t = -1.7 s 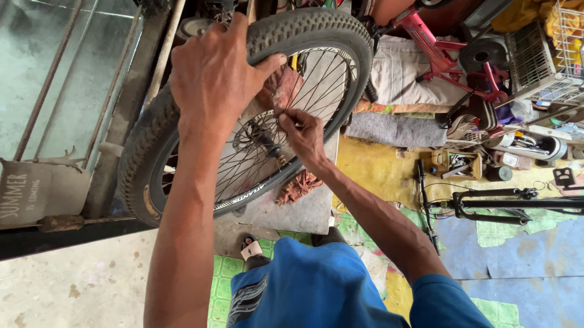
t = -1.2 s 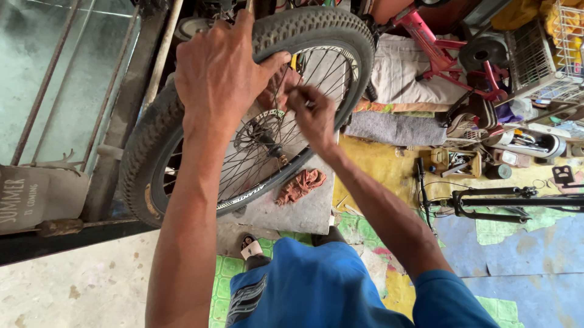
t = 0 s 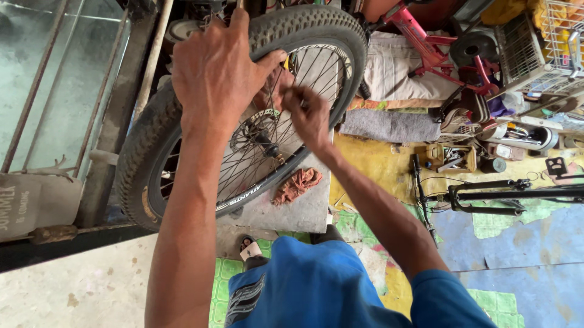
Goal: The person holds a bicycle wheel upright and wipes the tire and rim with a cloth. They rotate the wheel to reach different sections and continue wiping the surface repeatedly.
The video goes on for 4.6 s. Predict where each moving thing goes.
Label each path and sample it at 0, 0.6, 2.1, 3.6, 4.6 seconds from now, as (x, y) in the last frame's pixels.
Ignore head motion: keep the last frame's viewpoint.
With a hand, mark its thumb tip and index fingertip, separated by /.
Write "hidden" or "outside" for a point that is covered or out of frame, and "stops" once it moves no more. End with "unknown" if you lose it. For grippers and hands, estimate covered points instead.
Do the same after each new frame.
small brown scrubbing cloth: (286, 91) (281, 94) (279, 75) (262, 100) (270, 114)
right hand: (291, 90)/(285, 90) (288, 97)/(283, 95) (277, 81)/(274, 80) (273, 108)/(271, 104) (275, 117)/(273, 114)

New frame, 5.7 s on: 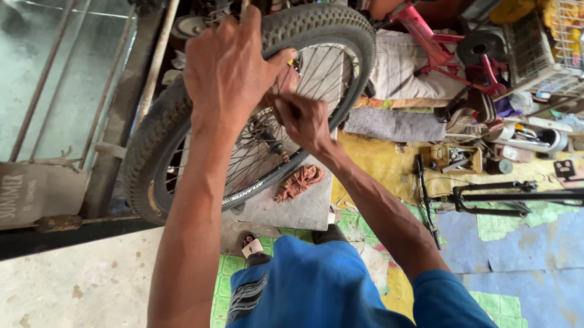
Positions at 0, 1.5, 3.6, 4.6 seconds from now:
right hand: (279, 100)/(275, 101) (281, 106)/(273, 107) (280, 95)/(282, 91) outside

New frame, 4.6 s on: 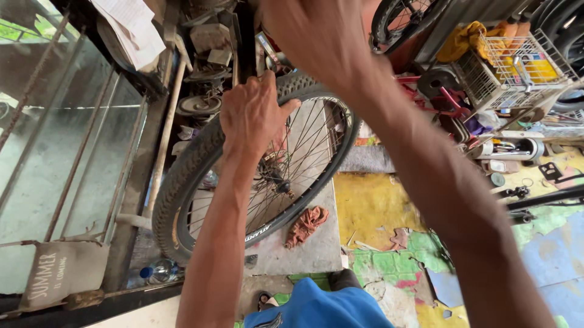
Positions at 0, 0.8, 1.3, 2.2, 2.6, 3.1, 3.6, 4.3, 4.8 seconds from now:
bicycle wheel with black knobby tire: (259, 169) (264, 165) (264, 167) (257, 167) (250, 157) (251, 156) (254, 173) (253, 166) (254, 165)
small brown scrubbing cloth: hidden (294, 123) (295, 125) (281, 125) (271, 152) (275, 140) (279, 128) (281, 128) (279, 166)
left hand: (296, 104)/(266, 92) (297, 109)/(266, 87) (300, 109)/(270, 83) (292, 110)/(262, 92) (264, 109)/(240, 99) (266, 113)/(240, 98) (288, 111)/(256, 92) stops
right hand: outside/(275, 8) (296, 126)/(291, 122) (294, 126)/(287, 120) (280, 124)/(275, 123) (271, 149)/(269, 145) (259, 138)/(256, 131) (280, 135)/(274, 138) (297, 133)/(279, 125) (292, 172)/(277, 163)

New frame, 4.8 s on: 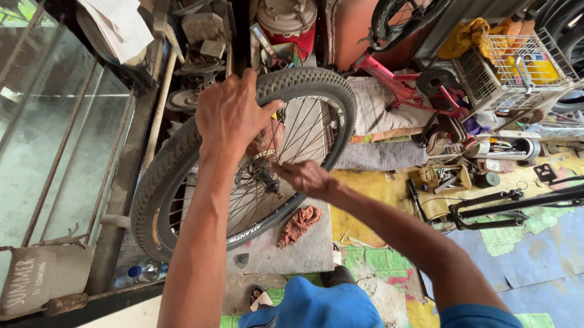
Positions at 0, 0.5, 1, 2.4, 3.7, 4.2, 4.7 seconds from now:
small brown scrubbing cloth: (272, 166) (300, 126) (280, 155) (312, 120) (283, 146) (287, 143) (276, 157)
right hand: (285, 172)/(269, 162) (310, 132)/(292, 120) (293, 172)/(277, 150) (314, 132)/(308, 127) (285, 148)/(280, 146) (291, 140)/(286, 139) (281, 154)/(276, 154)

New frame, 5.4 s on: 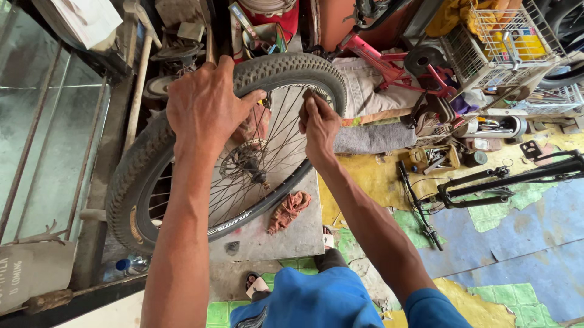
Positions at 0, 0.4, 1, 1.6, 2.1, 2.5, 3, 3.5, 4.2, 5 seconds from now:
small brown scrubbing cloth: (308, 95) (282, 119) (294, 124) (292, 95) (277, 115) (260, 145) (282, 97) (259, 146) (264, 134) (259, 143)
left hand: (263, 95)/(226, 82) (261, 96)/(226, 77) (261, 97)/(224, 81) (265, 98)/(228, 79) (258, 99)/(221, 84) (256, 94)/(217, 79) (256, 100)/(219, 84) (249, 97)/(214, 82) (253, 95)/(213, 77) (250, 96)/(211, 75)
right hand: (310, 99)/(305, 94) (287, 124)/(286, 119) (299, 128)/(287, 119) (299, 104)/(292, 99) (278, 119)/(273, 116) (263, 144)/(258, 144) (288, 99)/(279, 104) (264, 142)/(260, 145) (266, 135)/(263, 135) (262, 144)/(258, 145)

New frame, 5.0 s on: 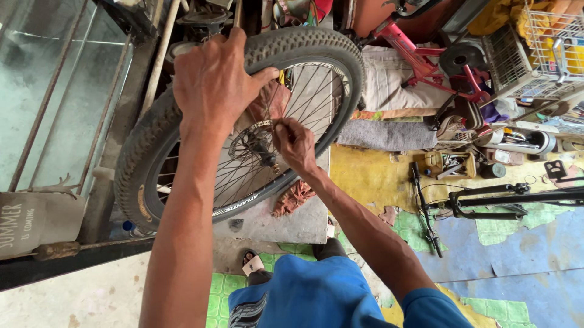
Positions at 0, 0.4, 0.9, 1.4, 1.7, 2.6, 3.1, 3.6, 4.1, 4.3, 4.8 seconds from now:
small brown scrubbing cloth: (276, 124) (291, 107) (281, 94) (282, 88) (269, 133) (274, 89) (270, 88) (268, 87) (262, 102) (270, 86) (270, 85)
left hand: (275, 73)/(239, 45) (280, 73)/(244, 49) (282, 78)/(245, 57) (280, 79)/(241, 55) (275, 80)/(237, 59) (277, 74)/(237, 49) (272, 70)/(231, 40) (268, 68)/(227, 40) (264, 70)/(225, 38) (268, 71)/(229, 41) (269, 78)/(230, 52)
right hand: (279, 125)/(275, 126) (293, 112)/(289, 105) (276, 106)/(270, 109) (276, 96)/(270, 101) (272, 130)/(268, 130) (272, 103)/(269, 101) (266, 100)/(265, 100) (265, 97)/(261, 97) (262, 114)/(261, 117) (267, 97)/(263, 97) (267, 99)/(266, 106)

